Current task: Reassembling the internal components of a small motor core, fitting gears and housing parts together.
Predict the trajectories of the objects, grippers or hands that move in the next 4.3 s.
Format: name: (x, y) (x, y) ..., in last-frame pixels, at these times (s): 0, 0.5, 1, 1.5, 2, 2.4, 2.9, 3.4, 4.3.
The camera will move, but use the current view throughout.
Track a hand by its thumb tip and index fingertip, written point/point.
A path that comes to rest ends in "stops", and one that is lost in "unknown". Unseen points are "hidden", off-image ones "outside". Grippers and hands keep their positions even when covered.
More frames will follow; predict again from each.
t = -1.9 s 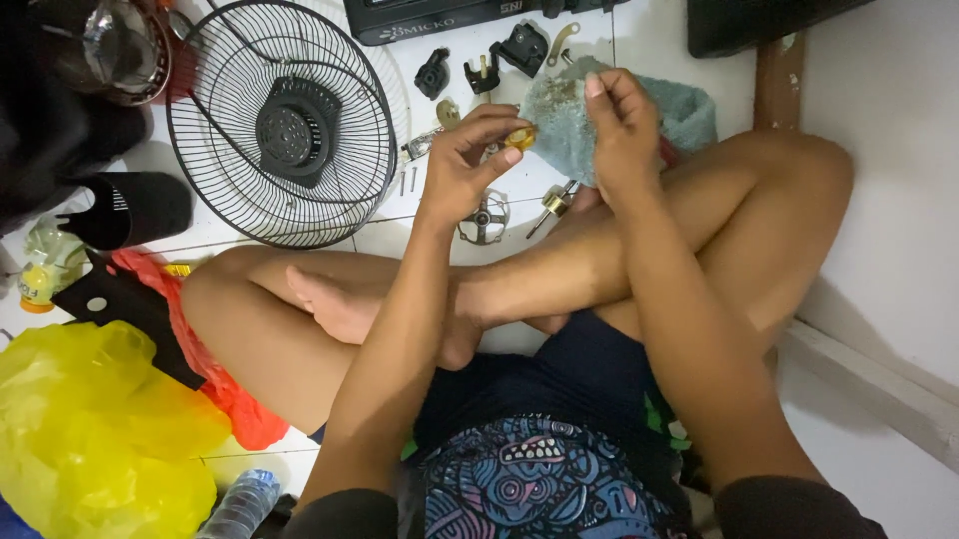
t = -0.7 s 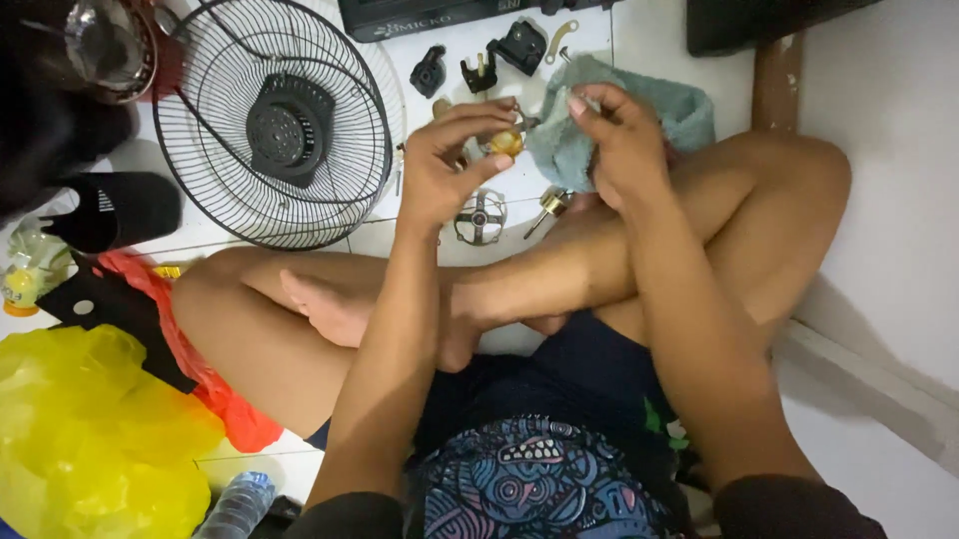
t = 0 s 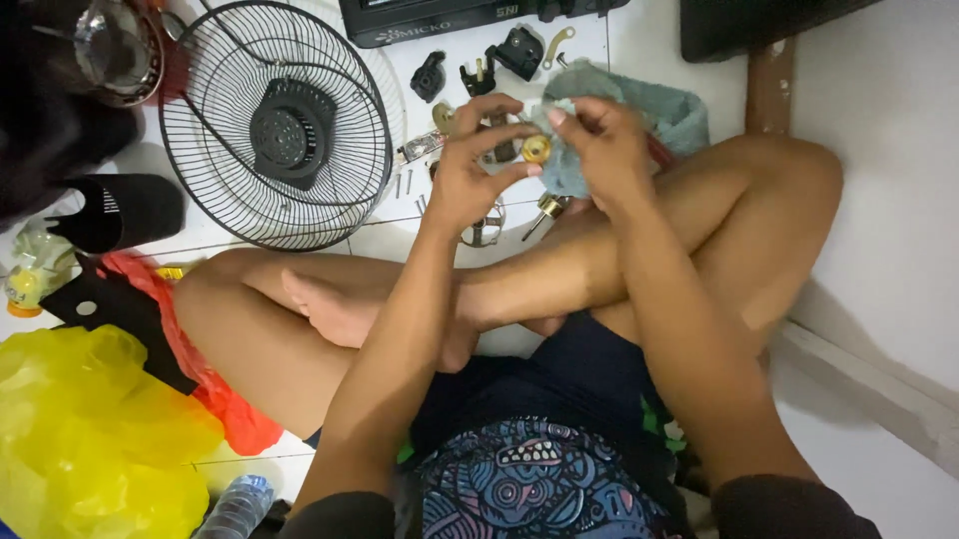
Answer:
small yellow gear: (535, 148) (513, 123) (466, 97) (468, 100) (469, 102) (472, 110) stops
black plastic gear housing: (429, 75) (429, 75) (429, 75) (429, 75) (429, 75) (429, 75) (429, 75) (442, 80) (502, 176)
left hand: (543, 174)/(537, 135) (520, 141)/(512, 109) (469, 112)/(457, 86) (471, 108)/(462, 86) (473, 114)/(462, 88) (474, 116)/(464, 88) (443, 74)/(432, 79) (439, 99)/(425, 81) (524, 225)/(490, 108)
right hand: (556, 118)/(554, 112) (541, 136)/(537, 111) (556, 148)/(553, 135) (554, 156)/(552, 146) (554, 157)/(551, 143) (553, 158)/(550, 146) (560, 159)/(557, 148) (565, 155)/(567, 143) (549, 142)/(560, 124)

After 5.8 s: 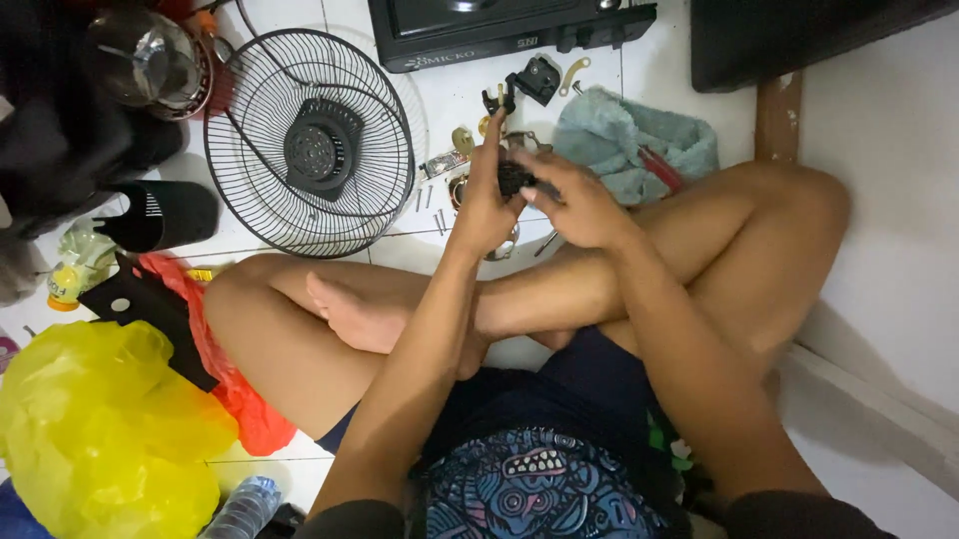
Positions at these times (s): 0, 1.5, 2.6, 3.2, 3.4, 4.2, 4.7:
teal cloth: (632, 144) (626, 151) (620, 160) (619, 158) (617, 153) (617, 170) (625, 168)
black plastic gear housing: (514, 178) (578, 132) (601, 117) (528, 160) (526, 157) (434, 121) (447, 117)
left hand: (525, 189)/(496, 106) (583, 193)/(558, 212) (573, 206)/(563, 209) (536, 177)/(527, 135) (536, 181)/(525, 138) (432, 141)/(418, 103) (439, 132)/(429, 111)
right hand: (522, 195)/(513, 162) (599, 119)/(586, 128) (626, 117)/(605, 109) (534, 176)/(534, 132) (538, 171)/(554, 146) (585, 212)/(571, 207) (626, 152)/(618, 132)

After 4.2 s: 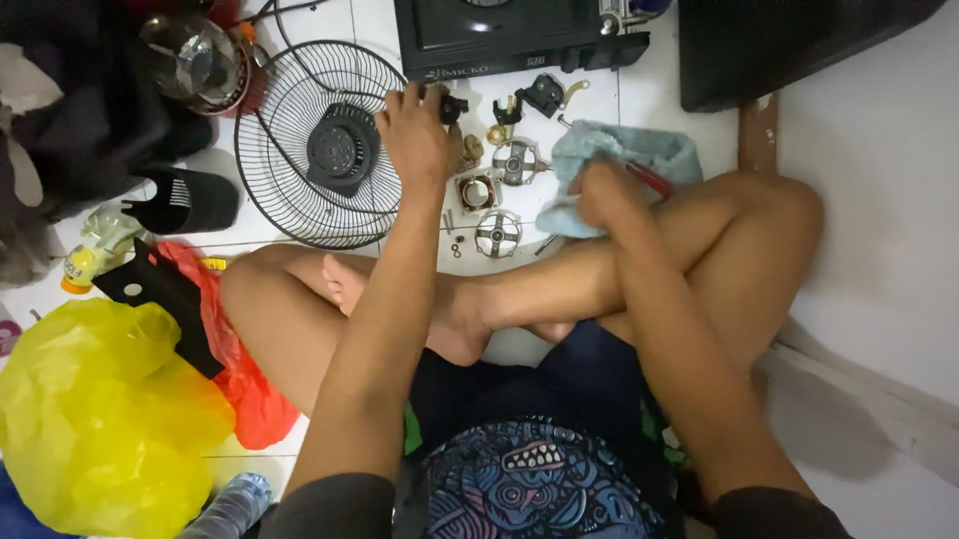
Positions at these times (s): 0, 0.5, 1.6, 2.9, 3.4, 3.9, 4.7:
teal cloth: (620, 165) (628, 160) (629, 143) stops
metal motor end cap: (515, 162) (515, 162) (528, 146) (425, 146) (428, 137) (442, 138) (500, 136)
motor stator core: (478, 192) (478, 192) (478, 192) (478, 192) (487, 175) (514, 145) (517, 139)
left hand: (448, 127)/(437, 90) (454, 121)/(446, 101) (395, 122)/(439, 145) (371, 124)/(413, 108) (375, 123)/(419, 99) (400, 124)/(427, 102) (517, 175)/(481, 105)
right hand: (588, 206)/(575, 201) (630, 147)/(623, 128) (523, 180)/(528, 121) (494, 175)/(520, 131) (473, 190)/(520, 154) (527, 152)/(523, 142) (515, 172)/(517, 100)

